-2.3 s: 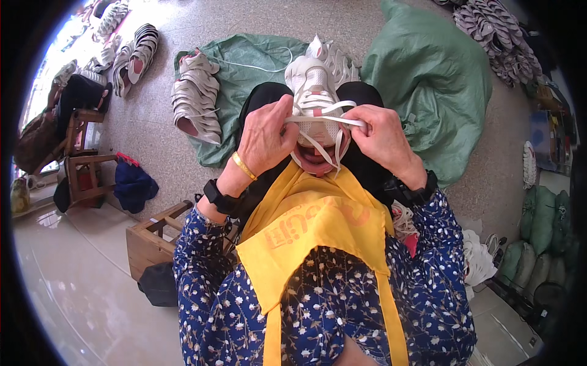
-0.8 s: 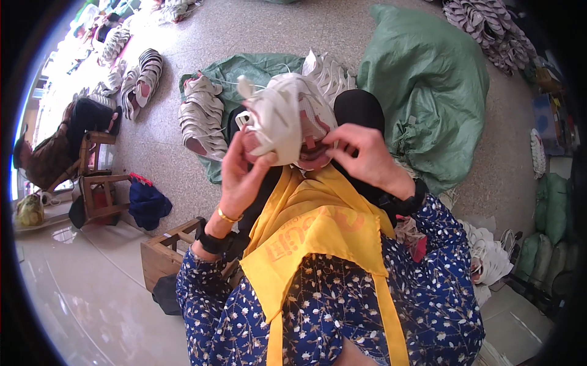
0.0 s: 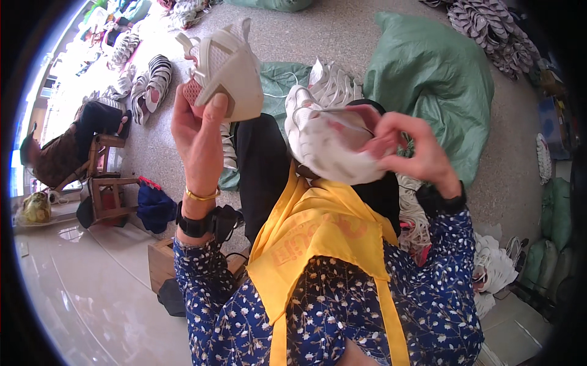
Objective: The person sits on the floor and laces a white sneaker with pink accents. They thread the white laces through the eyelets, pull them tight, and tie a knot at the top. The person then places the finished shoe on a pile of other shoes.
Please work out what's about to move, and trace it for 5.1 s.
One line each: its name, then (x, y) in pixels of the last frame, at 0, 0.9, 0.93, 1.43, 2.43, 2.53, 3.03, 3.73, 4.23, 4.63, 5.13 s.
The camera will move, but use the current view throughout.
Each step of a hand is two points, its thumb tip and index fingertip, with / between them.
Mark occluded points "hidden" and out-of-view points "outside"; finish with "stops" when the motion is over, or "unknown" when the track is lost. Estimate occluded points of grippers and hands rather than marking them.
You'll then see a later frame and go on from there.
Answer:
white and pink sneaker upper with tied laces: (225, 78) (314, 128) (313, 126) hidden hidden hidden hidden hidden hidden hidden hidden
white and pink sneaker upper: (338, 142) (403, 89) (400, 90) (322, 130) (327, 122) (325, 122) (323, 117) (320, 120) (319, 123) (314, 132) (314, 133)
left hand: (219, 93)/(210, 90) (322, 173)/(327, 157) (323, 171)/(328, 156) (300, 148)/(297, 138) (317, 148)/(318, 127) (320, 147)/(325, 122) (318, 149)/(324, 138) (312, 156)/(318, 145) (307, 156)/(311, 148) (301, 151)/(305, 146) (298, 150)/(301, 143)
right hand: (382, 164)/(383, 140) (459, 116)/(440, 102) (454, 116)/(436, 101) (349, 164)/(352, 149) (335, 172)/(330, 155) (334, 173)/(330, 155) (336, 174)/(335, 160) (333, 176)/(335, 161) (330, 179)/(331, 163) (379, 170)/(378, 166) (401, 216)/(403, 214)

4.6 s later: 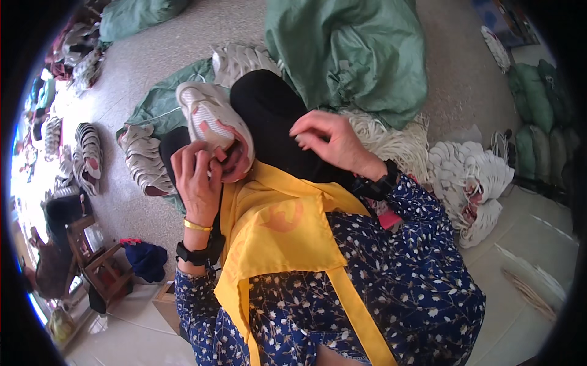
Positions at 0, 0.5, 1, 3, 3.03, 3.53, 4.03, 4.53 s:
flat white shoelace: hidden hidden hidden (255, 114) (254, 113) (282, 106) (235, 140) (244, 114)
left hand: (212, 160)/(211, 154) (210, 160)/(207, 153) (210, 157)/(204, 153) (190, 159)/(215, 155) (184, 159)/(210, 154) (202, 147)/(217, 154) (225, 151)/(220, 152) (211, 148)/(201, 144)
right hand: (303, 135)/(300, 132) (365, 160)/(367, 157) (368, 143)/(367, 140) (313, 82)/(310, 83) (325, 72)/(321, 74) (364, 68)/(362, 65) (240, 137)/(238, 133) (241, 120)/(246, 109)

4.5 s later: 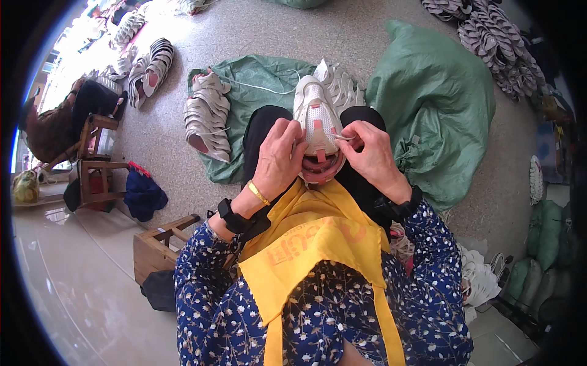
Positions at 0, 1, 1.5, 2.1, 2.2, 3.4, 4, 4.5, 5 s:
white and pink sneaker upper: (318, 129) (318, 131) (316, 133) (318, 136) (319, 138) (320, 144) stops
flat white shoelace: (344, 137) (349, 149) (342, 148) (337, 133) (338, 134) (338, 123) (332, 122) (330, 123) (334, 121)
left hand: (302, 145)/(299, 136) (304, 151)/(304, 142) (302, 155)/(298, 148) (317, 120)/(303, 116) (318, 122)/(304, 117) (320, 125)/(302, 126) stops
right hand: (340, 141)/(348, 135) (345, 149)/(351, 144) (344, 151)/(349, 147) (338, 131)/(346, 132) (338, 133)/(345, 133) (336, 123)/(341, 122) (337, 120)/(339, 119) stops

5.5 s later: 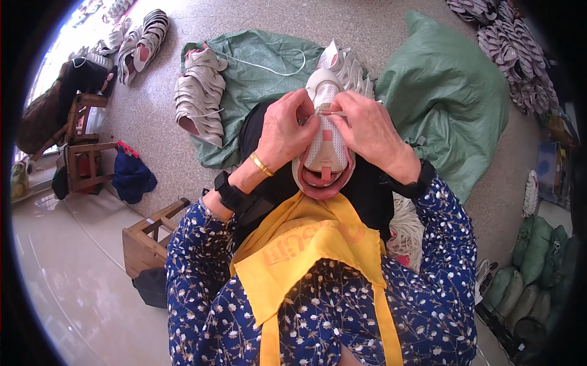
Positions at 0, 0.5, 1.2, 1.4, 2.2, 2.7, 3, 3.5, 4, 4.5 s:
left hand: (314, 115)/(305, 112) (318, 111)/(313, 107) (267, 104)/(263, 103) (259, 113)/(255, 109) (291, 110)/(286, 106) (252, 106)/(253, 104) (178, 124)/(178, 121) (138, 146)/(137, 146) (131, 162)/(131, 162) (133, 160)/(132, 161)
right hand: (335, 114)/(339, 108) (329, 110)/(333, 104) (358, 123)/(358, 114) (360, 122)/(359, 110) (368, 113)/(368, 108) (386, 114)/(383, 109) (402, 117)/(397, 113) (439, 138)/(434, 132) (463, 154)/(460, 150) (481, 176)/(479, 173)

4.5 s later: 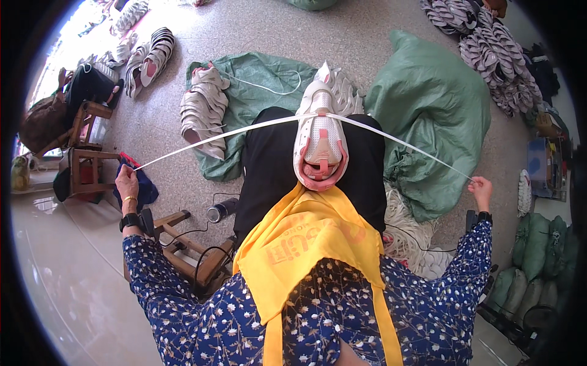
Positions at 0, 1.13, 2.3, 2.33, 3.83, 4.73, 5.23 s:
left hand: (131, 169)/(130, 169) (109, 143)/(108, 145) (295, 117)/(290, 116) (295, 117)/(290, 116) (302, 110)/(297, 110) stops
right hand: (474, 180)/(472, 177) (473, 157)/(469, 158) (341, 112)/(338, 99) (341, 112)/(338, 99) (333, 116)/(334, 110) (331, 114)/(332, 109) (336, 116)/(343, 111)

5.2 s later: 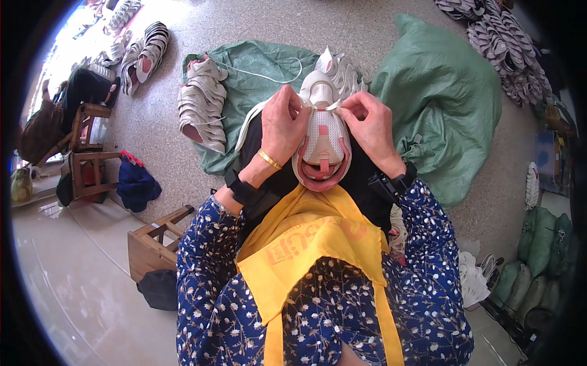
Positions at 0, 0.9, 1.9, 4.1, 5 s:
flat white shoelace: (322, 108) (336, 109) (273, 98) (315, 108) (325, 128)
left hand: (307, 107)/(296, 105) (333, 116)/(326, 108) (330, 119)/(331, 109) (306, 114)/(308, 102) (305, 107)/(302, 101)
right hand: (339, 110)/(346, 105) (343, 114)/(342, 107) (340, 113)/(345, 109) (319, 116)/(319, 111) (330, 121)/(330, 118)

